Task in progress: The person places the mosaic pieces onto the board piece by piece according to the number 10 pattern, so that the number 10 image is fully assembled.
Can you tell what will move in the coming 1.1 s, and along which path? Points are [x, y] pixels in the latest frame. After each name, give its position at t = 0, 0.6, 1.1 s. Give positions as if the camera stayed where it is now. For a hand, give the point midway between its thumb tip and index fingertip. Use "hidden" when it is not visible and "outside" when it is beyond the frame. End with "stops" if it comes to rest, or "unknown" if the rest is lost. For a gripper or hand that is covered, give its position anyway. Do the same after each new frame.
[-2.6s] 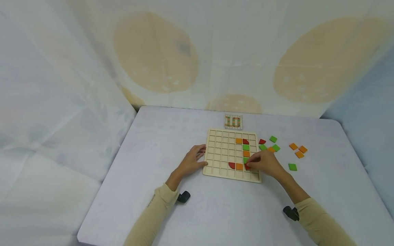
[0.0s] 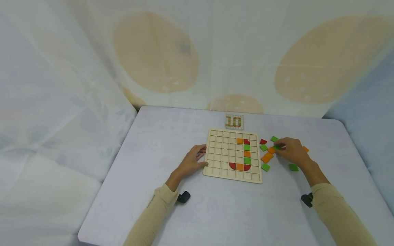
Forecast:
green square tile: [278, 147] [276, 147] [268, 146]
right hand: [275, 148] [275, 148] [265, 148]

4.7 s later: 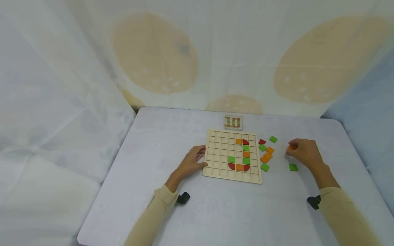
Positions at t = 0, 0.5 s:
orange square tile: [291, 148] [242, 147]
right hand: [288, 149] [240, 147]

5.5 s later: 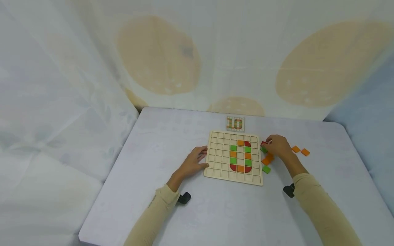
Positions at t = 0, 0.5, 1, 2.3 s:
right hand: [265, 145] [263, 142] [264, 141] [259, 136]

